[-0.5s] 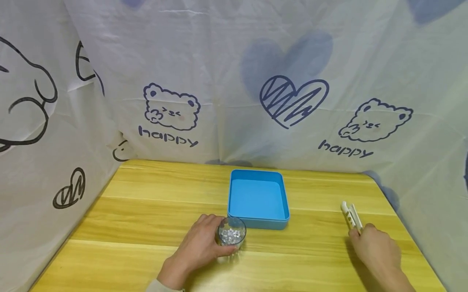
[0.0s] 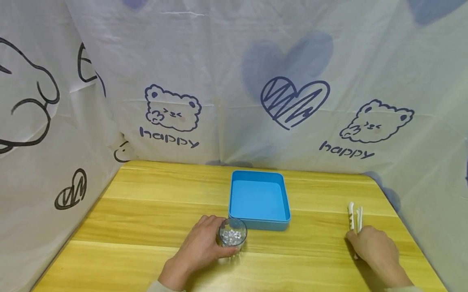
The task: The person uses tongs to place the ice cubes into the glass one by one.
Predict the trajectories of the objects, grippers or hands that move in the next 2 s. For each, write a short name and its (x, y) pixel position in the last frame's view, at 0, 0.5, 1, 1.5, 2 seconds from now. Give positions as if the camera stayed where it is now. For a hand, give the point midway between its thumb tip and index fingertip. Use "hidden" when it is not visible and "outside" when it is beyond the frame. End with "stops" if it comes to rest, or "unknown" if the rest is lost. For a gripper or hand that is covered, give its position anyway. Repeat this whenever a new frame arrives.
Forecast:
right hand: (346, 235) (345, 235) (345, 234) (328, 224) unknown

